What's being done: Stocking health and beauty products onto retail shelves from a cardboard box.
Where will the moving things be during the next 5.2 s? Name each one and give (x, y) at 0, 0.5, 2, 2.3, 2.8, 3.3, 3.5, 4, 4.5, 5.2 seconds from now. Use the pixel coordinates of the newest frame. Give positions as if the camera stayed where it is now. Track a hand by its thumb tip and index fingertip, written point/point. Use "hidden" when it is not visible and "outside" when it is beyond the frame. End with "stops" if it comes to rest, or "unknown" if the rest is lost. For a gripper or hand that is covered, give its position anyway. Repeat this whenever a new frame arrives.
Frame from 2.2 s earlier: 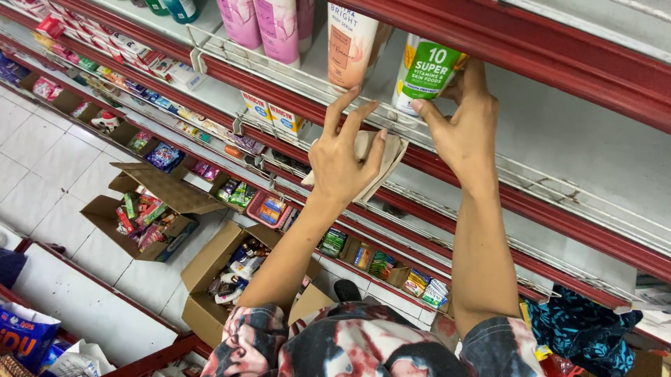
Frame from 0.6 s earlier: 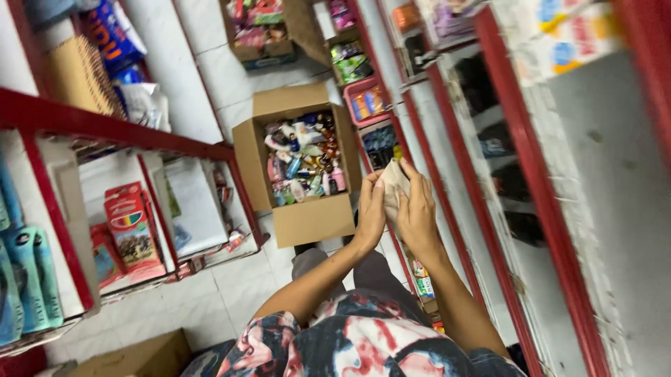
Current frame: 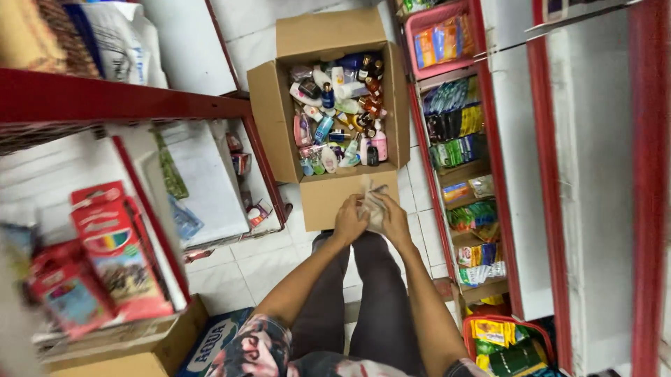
beige cloth: (373, 207) (368, 187) (376, 172) (371, 170) (367, 172) (372, 178) (374, 176) (385, 167) (440, 152) (468, 170)
white and green Nivea tube: (352, 90) (352, 90) (352, 90) (352, 90) (352, 90) (380, 103) (378, 103) (409, 139) (439, 162) (463, 186)
white oval bottle with orange flower: (338, 78) (338, 78) (338, 78) (338, 78) (357, 83) (359, 95) (350, 102) (366, 160) (373, 166) (367, 208)
white oval bottle with pink print: (329, 159) (333, 151) (354, 153) (354, 153) (354, 153) (354, 153) (354, 153) hidden hidden hidden
left hand: (367, 212)/(363, 197) (337, 164)/(333, 156) (335, 101)/(334, 97) (324, 96)/(319, 85) (368, 97)/(358, 87) (373, 108)/(359, 98) (367, 113)/(352, 108) (380, 170)/(369, 171) (399, 205)/(376, 190) (421, 211)/(401, 187)
right hand: (388, 210)/(373, 192) (372, 170)/(373, 171) (354, 168)/(356, 171) (355, 164)/(357, 166) (357, 165)/(358, 166) (364, 168)/(368, 170) (377, 166)/(380, 161) (377, 182)/(386, 175) (449, 181)/(443, 164) (454, 211)/(437, 177)

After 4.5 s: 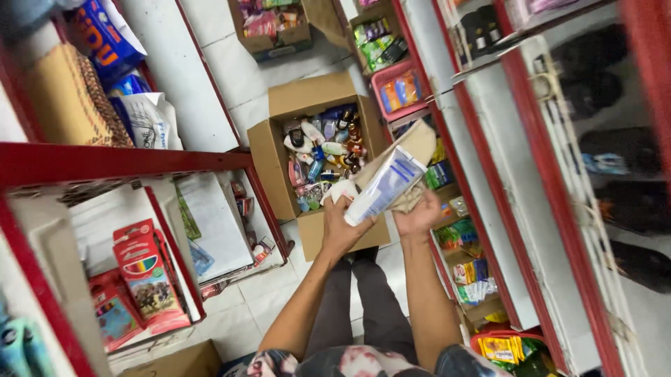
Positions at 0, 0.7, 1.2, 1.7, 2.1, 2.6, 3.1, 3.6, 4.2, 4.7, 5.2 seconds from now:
beige cloth: (409, 162) (414, 187) (352, 233) (433, 212) (442, 203) (448, 246) (430, 304) (491, 304) (398, 289) (418, 221) (552, 283)
white and green Nivea tube: (386, 185) (391, 226) (369, 226) (401, 369) (413, 350) outside outside hidden outside hidden hidden
white oval bottle with orange flower: (340, 193) (338, 234) (336, 271) (361, 262) (365, 254) (385, 257) (410, 261) outside outside outside outside
left hand: (376, 220)/(353, 210) (390, 225)/(372, 205) (349, 233)/(358, 226) (377, 291)/(361, 245) (377, 278)/(364, 237) (396, 282)/(397, 255) (396, 240)/(397, 217) (351, 298)/(386, 278) (377, 277)/(399, 288) (425, 243)/(430, 248) (582, 285)/(542, 266)
right hand: (422, 187)/(414, 173) (409, 224)/(392, 196) (380, 277)/(368, 262) (398, 246)/(392, 233) (407, 224)/(398, 212) (454, 279)/(459, 259) (403, 325)/(404, 326) (497, 313)/(499, 299) (429, 288)/(433, 272) (473, 325)/(480, 302) outside

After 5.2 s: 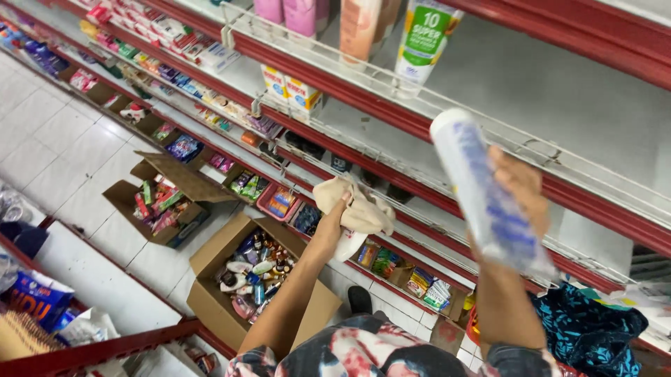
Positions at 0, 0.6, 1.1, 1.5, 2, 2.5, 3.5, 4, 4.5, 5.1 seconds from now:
beige cloth: (354, 206) (413, 193) (413, 190) (412, 188) (415, 186) (399, 189) (390, 188) (382, 188) stops
white and green Nivea tube: (424, 44) (424, 44) (424, 44) (424, 44) (424, 44) (424, 44) (424, 44) (433, 45) (431, 40) (425, 24)
white and green Nivea tube: (488, 194) (550, 86) (535, 93) (503, 91) (473, 68) (456, 63) hidden hidden hidden hidden
white oval bottle with orange flower: (349, 244) (400, 227) (399, 224) (395, 221) (398, 217) (385, 220) (377, 221) (369, 221) stops
left hand: (350, 195)/(355, 204) (403, 179)/(408, 191) (405, 176)/(410, 190) (419, 171)/(413, 185) (414, 170)/(408, 186) (389, 173)/(397, 185) (380, 173)/(387, 185) (371, 175)/(378, 184) stops
right hand: (467, 201)/(488, 179) (554, 100)/(574, 91) (557, 75)/(557, 86) (551, 73)/(552, 85) (513, 61)/(513, 71) (475, 42)/(473, 46) (469, 43)/(468, 42) (422, 67)/(457, 29) (425, 71)/(448, 39) (478, 27)/(477, 30)

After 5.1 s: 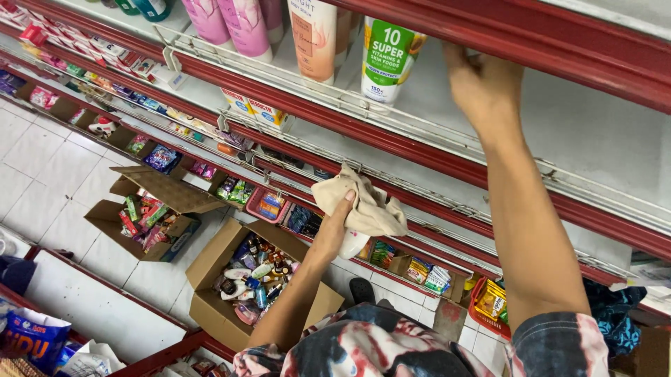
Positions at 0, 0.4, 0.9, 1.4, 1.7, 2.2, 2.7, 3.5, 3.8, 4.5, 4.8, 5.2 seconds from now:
beige cloth: (362, 204) (358, 205) (360, 204) (347, 191) (397, 171) (356, 215) (372, 232) (383, 207) (379, 221) (364, 239) (351, 255) (322, 238)
white oval bottle with orange flower: (353, 242) (350, 244) (352, 242) (355, 229) (341, 214) (310, 206) (300, 199) (343, 179) (361, 189) (362, 201) (347, 206) (318, 184)
left hand: (348, 196)/(359, 200) (345, 199)/(356, 203) (346, 197)/(357, 197) (333, 202)/(368, 209) (352, 217)/(351, 204) (317, 202)/(301, 195) (296, 190)/(257, 172) (322, 200)/(353, 192) (348, 208)/(355, 189) (370, 226)/(356, 205) (356, 230)/(337, 211) (322, 215)/(307, 192)
right hand: (446, 39)/(446, 42) (415, 56)/(407, 47) (423, 57)/(420, 42) (365, 202)/(357, 178) (411, 181)/(416, 159) (362, 220)/(357, 198) (381, 231)/(363, 223) (395, 206)/(394, 191) (386, 214)/(376, 201) (379, 213)/(371, 192) (353, 221)/(354, 191) (325, 205)/(326, 165)

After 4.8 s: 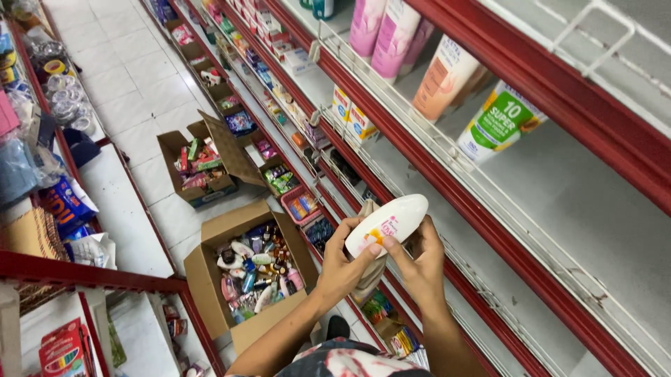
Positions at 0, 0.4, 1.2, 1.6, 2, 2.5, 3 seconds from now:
beige cloth: (369, 267) (351, 241) (310, 201) (312, 195) stops
white oval bottle with orange flower: (387, 225) (373, 193) outside outside outside outside hidden
left hand: (386, 248)/(377, 225) (363, 219)/(358, 197) (318, 189)/(322, 164) (318, 188)/(324, 165) (320, 188)/(326, 167) stops
right hand: (385, 241)/(399, 217) (371, 213)/(390, 181) outside outside outside outside unknown

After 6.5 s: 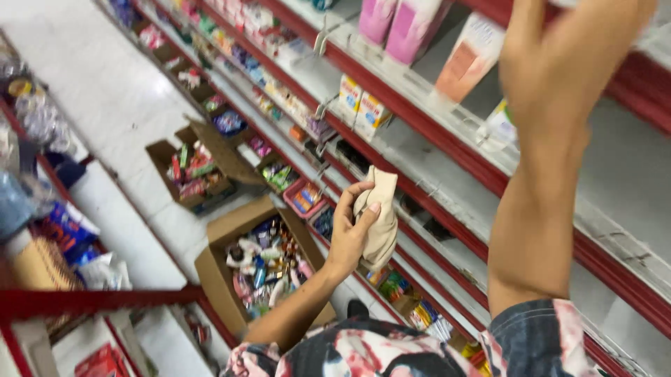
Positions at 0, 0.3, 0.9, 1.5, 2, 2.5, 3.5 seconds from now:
beige cloth: (377, 220) (358, 240) (349, 279) (320, 272) (318, 258) (316, 247) (313, 247)
white oval bottle with pink print: hidden hidden (266, 271) (266, 271) (266, 271) (280, 260) (273, 268)
left hand: (381, 208)/(376, 185) (352, 226)/(349, 206) (342, 274)/(340, 269) (316, 293)/(309, 288) (289, 271)/(280, 264) (279, 266)/(276, 264) (275, 270)/(271, 269)

